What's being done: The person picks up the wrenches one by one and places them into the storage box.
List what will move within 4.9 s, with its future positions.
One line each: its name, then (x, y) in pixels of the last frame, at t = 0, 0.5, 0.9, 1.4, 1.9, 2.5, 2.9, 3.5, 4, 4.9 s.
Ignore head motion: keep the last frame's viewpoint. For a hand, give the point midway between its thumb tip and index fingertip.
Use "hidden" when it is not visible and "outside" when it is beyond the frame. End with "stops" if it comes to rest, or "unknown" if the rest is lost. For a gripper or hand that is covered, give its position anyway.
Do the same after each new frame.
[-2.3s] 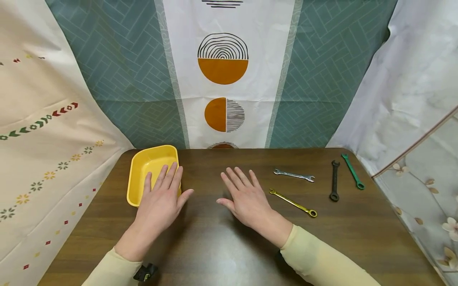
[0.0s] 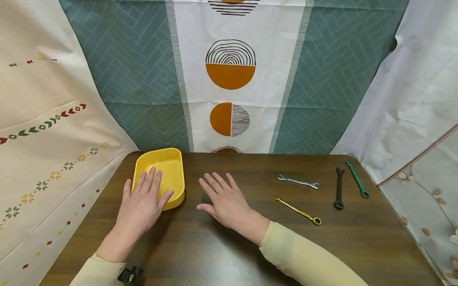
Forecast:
left hand: (163, 184) (159, 184) (156, 184) (154, 184) (149, 185) (147, 185) (146, 186) (143, 186) unknown

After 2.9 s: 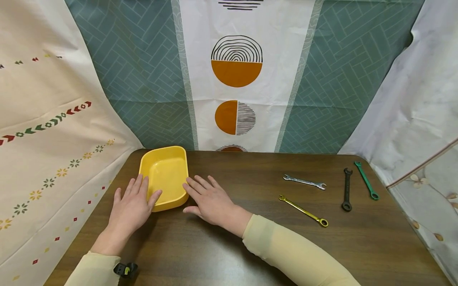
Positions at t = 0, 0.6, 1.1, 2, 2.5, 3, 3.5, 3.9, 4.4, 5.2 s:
yellow plastic storage box: (163, 178) (163, 178) (166, 178) (171, 178) (174, 177) (179, 177) (183, 176) (187, 177) (191, 176) (198, 176)

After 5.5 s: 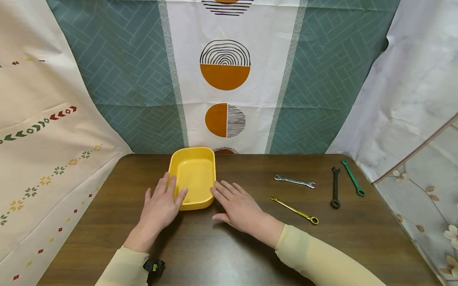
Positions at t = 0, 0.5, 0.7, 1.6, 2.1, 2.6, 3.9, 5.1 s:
yellow plastic storage box: (192, 179) (198, 178) (200, 177) (207, 178) (210, 178) (213, 177) (216, 178) hidden

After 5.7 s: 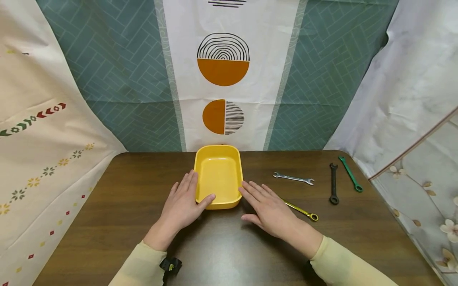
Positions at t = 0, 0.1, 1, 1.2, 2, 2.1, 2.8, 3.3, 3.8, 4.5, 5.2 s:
right hand: (238, 203) (240, 202) (256, 197) (259, 197) (277, 200) (280, 201) (288, 202) (293, 204) (296, 208) (298, 210) (299, 210)

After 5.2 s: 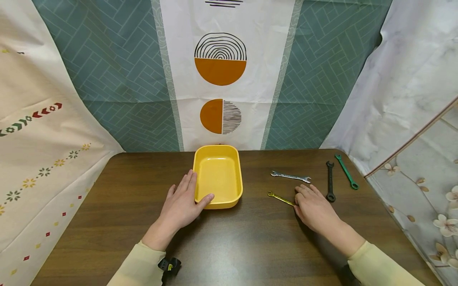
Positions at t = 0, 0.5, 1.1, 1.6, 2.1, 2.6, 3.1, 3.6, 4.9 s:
gold wrench: (292, 205) (292, 204) (292, 205) (292, 206) (292, 205) (291, 203) (287, 197) (283, 193) (268, 182)
right hand: (296, 208) (296, 208) (297, 209) (297, 211) (295, 210) (292, 208) (287, 203) (283, 199) (269, 188)

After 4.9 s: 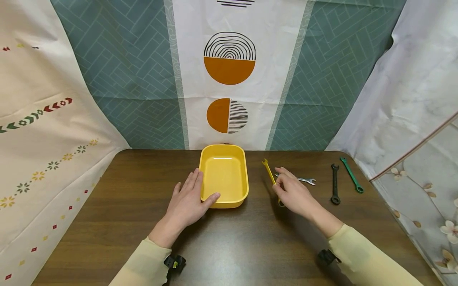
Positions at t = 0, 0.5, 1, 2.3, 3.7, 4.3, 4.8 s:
gold wrench: (273, 182) (269, 180) (263, 176) (240, 168) (223, 173) (222, 176) (223, 178)
right hand: (275, 189) (269, 185) (263, 181) (241, 174) (224, 178) stops

